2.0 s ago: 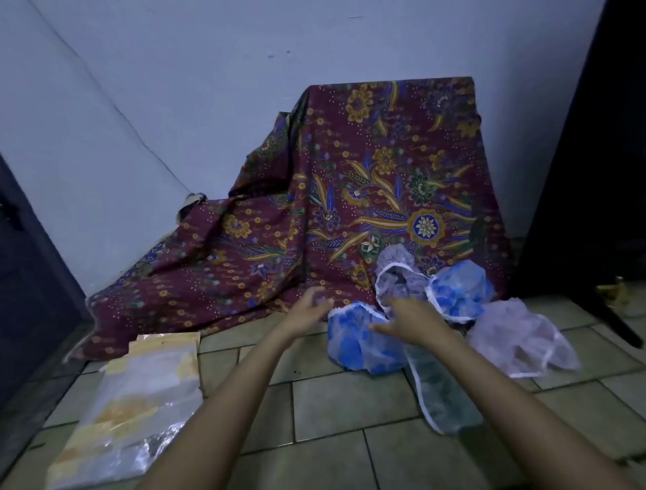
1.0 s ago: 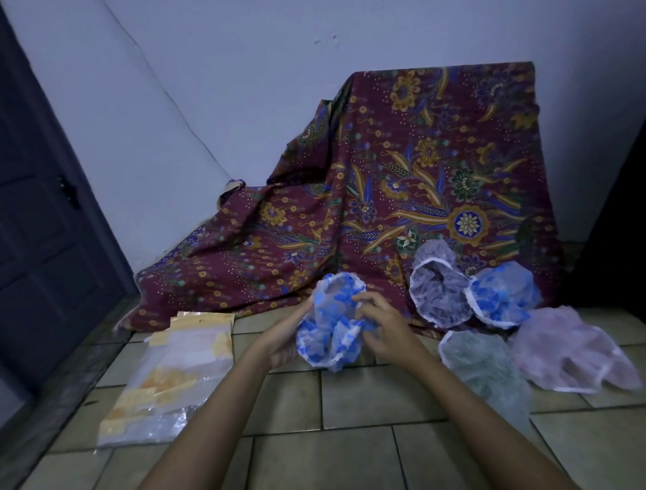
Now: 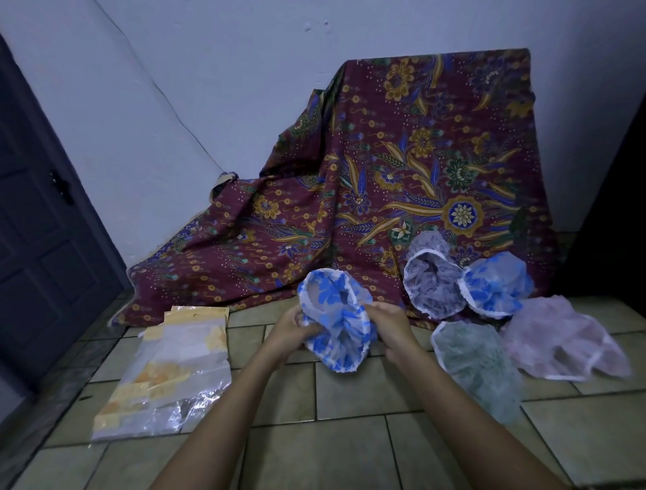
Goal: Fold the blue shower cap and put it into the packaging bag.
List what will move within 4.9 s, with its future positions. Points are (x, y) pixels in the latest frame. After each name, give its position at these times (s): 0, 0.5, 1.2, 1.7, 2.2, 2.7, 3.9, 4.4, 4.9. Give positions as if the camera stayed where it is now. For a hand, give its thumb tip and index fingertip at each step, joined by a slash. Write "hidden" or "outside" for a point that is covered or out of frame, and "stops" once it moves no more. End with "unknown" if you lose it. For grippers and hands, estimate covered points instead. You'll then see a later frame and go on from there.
blue floral shower cap: (336, 319) (336, 309) (354, 326) (345, 325) (343, 308) (334, 307) (332, 313) (336, 323) (334, 309)
left hand: (327, 324)/(325, 311) (273, 317)/(263, 315) (325, 322)/(317, 311) (322, 332)/(315, 314) (327, 312)/(302, 291) (309, 316)/(300, 319) (305, 317)/(301, 323) (292, 322)/(286, 327) (294, 289)/(291, 284)
right hand: (357, 305)/(358, 310) (404, 293)/(402, 302) (361, 307)/(371, 288) (377, 305)/(373, 284) (377, 295)/(390, 287) (362, 297)/(378, 265) (349, 305)/(357, 314) (372, 324)/(379, 325) (367, 307)/(364, 301)

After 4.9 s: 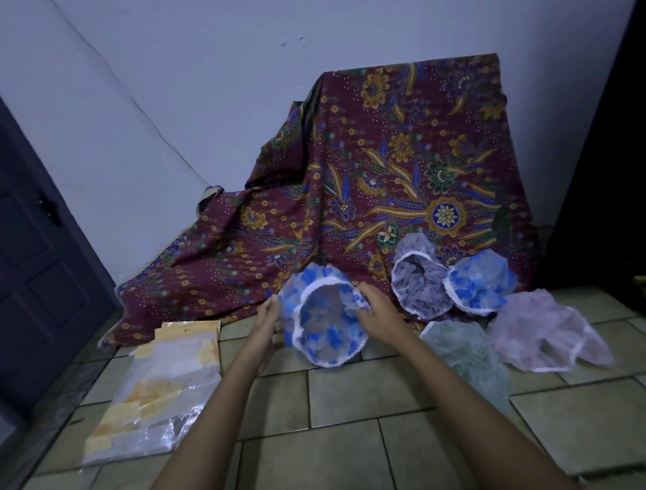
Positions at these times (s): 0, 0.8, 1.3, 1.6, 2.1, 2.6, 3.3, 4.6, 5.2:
blue floral shower cap: (323, 315) (334, 327) (337, 316) (330, 310) (340, 326) (334, 323) (345, 336) (349, 348) (337, 309)
left hand: (282, 298)/(280, 293) (314, 302)/(320, 291) (291, 316)/(298, 315) (281, 286)/(297, 293) (330, 288)/(320, 289) (289, 287)/(294, 299) (335, 287)/(335, 295) (323, 355)/(324, 341) (293, 271)/(304, 278)
right hand: (355, 311)/(352, 306) (335, 317)/(333, 292) (393, 271)/(385, 281) (384, 270)/(366, 266) (372, 260)/(366, 251) (369, 293)/(371, 303) (358, 275)/(359, 292) (349, 356)/(345, 357) (362, 283)/(363, 289)

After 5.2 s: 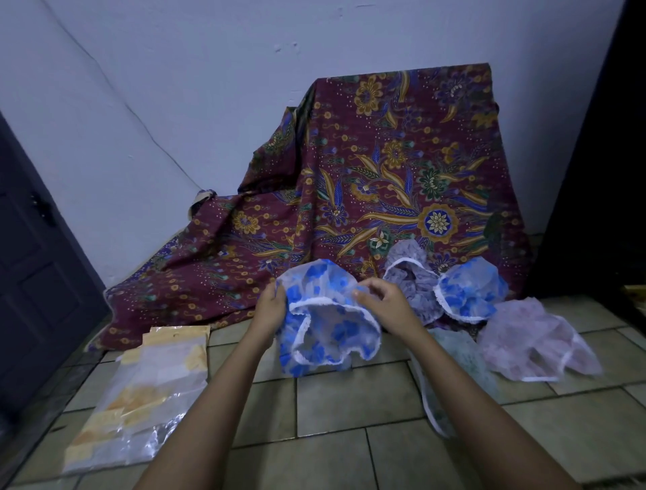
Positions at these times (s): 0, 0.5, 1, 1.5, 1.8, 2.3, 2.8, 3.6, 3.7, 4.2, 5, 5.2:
blue floral shower cap: (326, 316) (333, 340) (332, 320) (334, 326) (340, 339) (327, 341) (332, 338) (327, 340) (334, 331) (330, 334) (345, 313) (309, 303)
left hand: (282, 277)/(294, 284) (288, 255)/(323, 260) (302, 287)/(299, 294) (281, 307)/(284, 311) (318, 297)/(329, 305) (305, 301)/(311, 297) (302, 315)/(299, 295) (304, 308)/(277, 298) (291, 299)/(272, 292) (317, 347)/(306, 337) (326, 325)/(325, 318) (270, 296)/(267, 293)
right hand: (351, 290)/(352, 296) (342, 287)/(348, 294) (353, 300)/(364, 278) (395, 283)/(392, 270) (372, 281)/(359, 258) (354, 316)/(356, 309) (386, 295)/(378, 277) (384, 293)/(382, 297) (388, 303)/(386, 301) (364, 309)/(363, 301) (385, 293)/(383, 295) (340, 342)/(347, 324)

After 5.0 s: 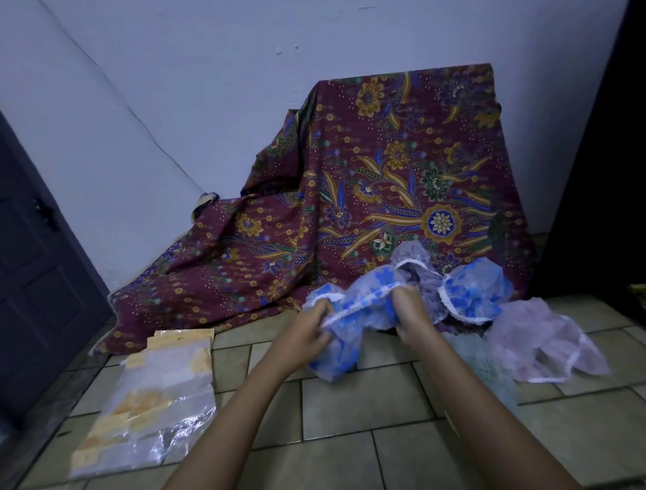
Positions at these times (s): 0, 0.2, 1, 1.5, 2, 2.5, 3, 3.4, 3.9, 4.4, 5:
blue floral shower cap: (350, 315) (313, 306) (345, 294) (330, 296) (341, 276) (372, 274) (354, 328) (339, 315) (369, 316) (342, 332) (330, 324)
left hand: (331, 328)/(330, 320) (275, 299)/(272, 295) (320, 306)/(318, 295) (282, 303)/(298, 298) (308, 319)/(298, 312) (313, 325)/(304, 302) (330, 306)/(315, 286) (308, 285)/(293, 283) (351, 337)/(346, 328) (326, 324)/(315, 310) (301, 316)/(305, 315)
right hand: (390, 295)/(388, 297) (346, 345)/(352, 326) (357, 292)/(366, 274) (376, 303)/(382, 303) (323, 294)/(323, 286) (410, 279)/(403, 268) (362, 291)/(354, 278) (340, 330)/(348, 317) (415, 283)/(402, 264) (360, 265)/(368, 236) (355, 296)/(355, 291)

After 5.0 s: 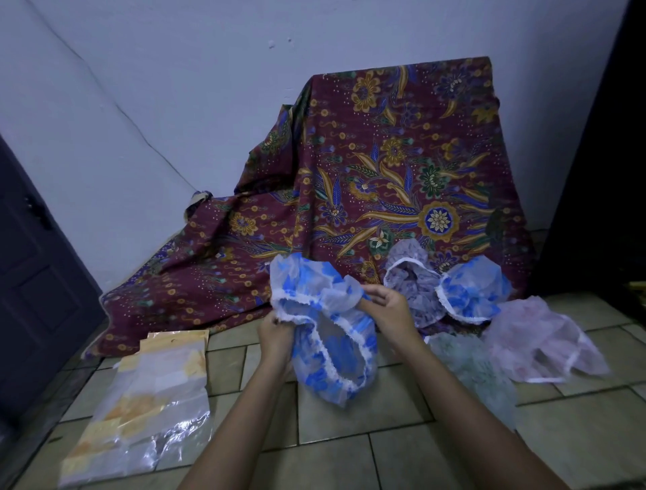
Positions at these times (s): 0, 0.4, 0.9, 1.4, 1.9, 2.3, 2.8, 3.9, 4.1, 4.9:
blue floral shower cap: (325, 325) (342, 323) (341, 344) (336, 337) (327, 353) (304, 324) (305, 328) (317, 356) (315, 371) (311, 375)
left hand: (296, 318)/(300, 316) (277, 328)/(291, 319) (301, 302)/(303, 307) (268, 300)/(262, 312) (281, 293)/(291, 303) (271, 303)/(274, 306) (250, 311)/(253, 311) (281, 352)/(269, 344) (262, 330)/(275, 352) (259, 353)/(256, 354)
right hand: (351, 297)/(351, 292) (401, 271)/(394, 283) (374, 264)/(371, 265) (384, 292)/(391, 302) (354, 298)/(358, 301) (360, 302)/(357, 310) (379, 315)/(372, 320) (359, 356)/(354, 360) (364, 363)/(360, 373) (374, 340)/(376, 350)

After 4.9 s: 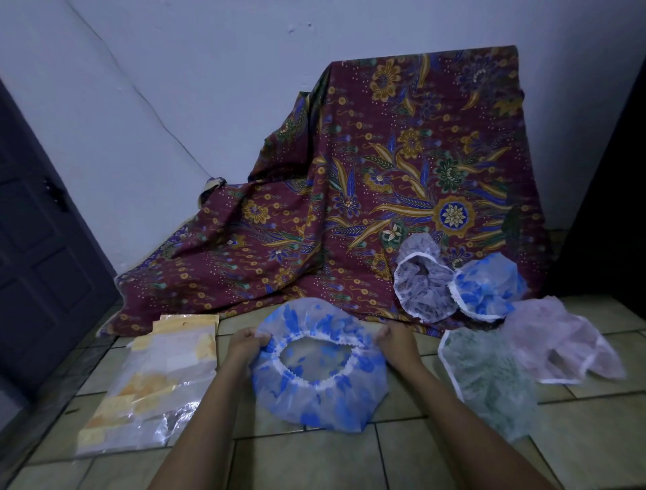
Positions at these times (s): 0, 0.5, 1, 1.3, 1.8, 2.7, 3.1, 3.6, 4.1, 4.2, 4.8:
blue floral shower cap: (319, 364) (332, 371) (331, 380) (332, 370) (317, 371) (319, 343) (321, 335) (308, 351) (297, 355) (301, 357) (311, 359)
left hand: (268, 340)/(265, 341) (311, 315)/(297, 297) (290, 323)/(290, 331) (271, 319)/(267, 329) (256, 330)/(257, 327) (270, 334)/(240, 328) (257, 350)/(251, 332) (242, 362)/(258, 334) (325, 388)/(304, 344) (320, 406)/(302, 352) (297, 369)/(275, 333)
right hand: (383, 333)/(384, 342) (371, 304)/(361, 306) (368, 326)/(391, 333) (382, 319)/(396, 334) (378, 316)/(379, 332) (382, 316)/(383, 350) (381, 331)/(383, 336) (363, 327)/(369, 340) (311, 380)/(320, 321) (327, 392)/(333, 334) (321, 355)/(329, 320)

